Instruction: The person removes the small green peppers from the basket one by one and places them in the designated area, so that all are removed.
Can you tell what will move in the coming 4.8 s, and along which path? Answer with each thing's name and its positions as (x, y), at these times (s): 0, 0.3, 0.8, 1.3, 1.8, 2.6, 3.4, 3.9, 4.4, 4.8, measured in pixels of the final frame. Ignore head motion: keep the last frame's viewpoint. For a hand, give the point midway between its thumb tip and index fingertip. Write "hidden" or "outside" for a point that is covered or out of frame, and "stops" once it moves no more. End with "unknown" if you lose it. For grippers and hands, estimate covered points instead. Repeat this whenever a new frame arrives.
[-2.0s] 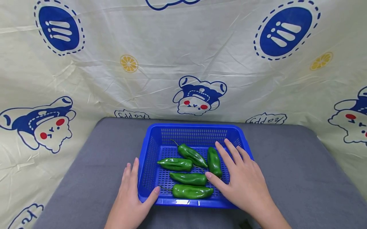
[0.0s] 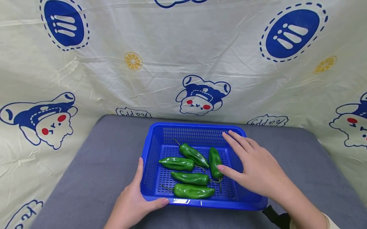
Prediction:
small green pepper: (193, 155) (193, 155) (193, 155) (191, 155) (188, 154) (186, 154) (190, 160) (196, 163) (209, 150) (227, 144)
right hand: (225, 149) (222, 148) (203, 148) (193, 158) (190, 157) (186, 152) (186, 160) (194, 165) (205, 153) (221, 144)

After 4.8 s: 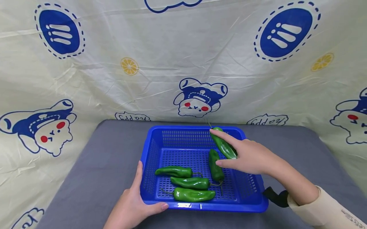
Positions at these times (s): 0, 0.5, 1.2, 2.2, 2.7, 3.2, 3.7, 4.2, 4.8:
small green pepper: (224, 145) (254, 139) (276, 157) (267, 166) stops
right hand: (218, 145) (256, 139) (275, 153) (267, 164) (274, 151) (264, 128) (210, 138) (191, 157) (186, 174)

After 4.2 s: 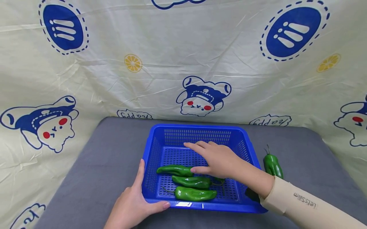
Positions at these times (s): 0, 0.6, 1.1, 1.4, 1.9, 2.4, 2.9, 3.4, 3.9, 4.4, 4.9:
small green pepper: (176, 170) (176, 170) (177, 168) (176, 169) (177, 169) (176, 170) (175, 171) (174, 172) (185, 167) (219, 155) (259, 153)
right hand: (193, 156) (188, 173) (187, 172) (185, 171) (185, 171) (182, 174) (180, 175) (176, 178) (186, 173) (215, 160) (255, 155)

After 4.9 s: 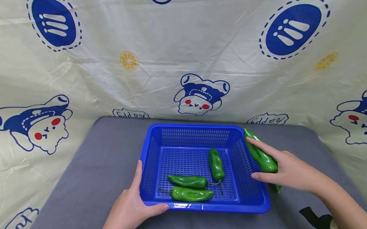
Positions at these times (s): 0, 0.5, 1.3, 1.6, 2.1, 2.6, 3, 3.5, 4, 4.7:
small green pepper: (262, 155) (289, 164) (281, 175) (281, 169) stops
right hand: (255, 154) (283, 161) (278, 169) (284, 158) (247, 142) (204, 156) (189, 174) (183, 181) (188, 184) (189, 184)

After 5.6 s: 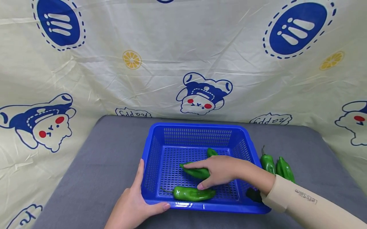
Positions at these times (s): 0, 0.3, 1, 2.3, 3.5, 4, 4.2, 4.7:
small green pepper: (198, 172) (206, 158) (270, 149) (276, 170) (280, 173) stops
right hand: (196, 175) (202, 161) (265, 145) (274, 163) (237, 141) (196, 166) (188, 176) (183, 188)

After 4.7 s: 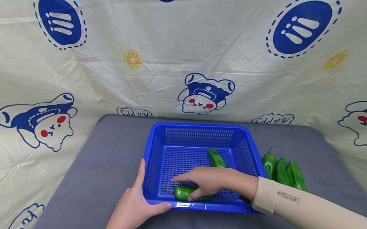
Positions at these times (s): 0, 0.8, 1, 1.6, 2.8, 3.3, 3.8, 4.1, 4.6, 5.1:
small green pepper: (192, 194) (193, 194) (193, 194) (193, 192) (198, 176) (227, 156) (271, 159) (282, 163) (282, 167) (276, 170)
right hand: (185, 188) (193, 194) (194, 195) (194, 194) (195, 176) (220, 153) (265, 149) (278, 152) (277, 157) (271, 158)

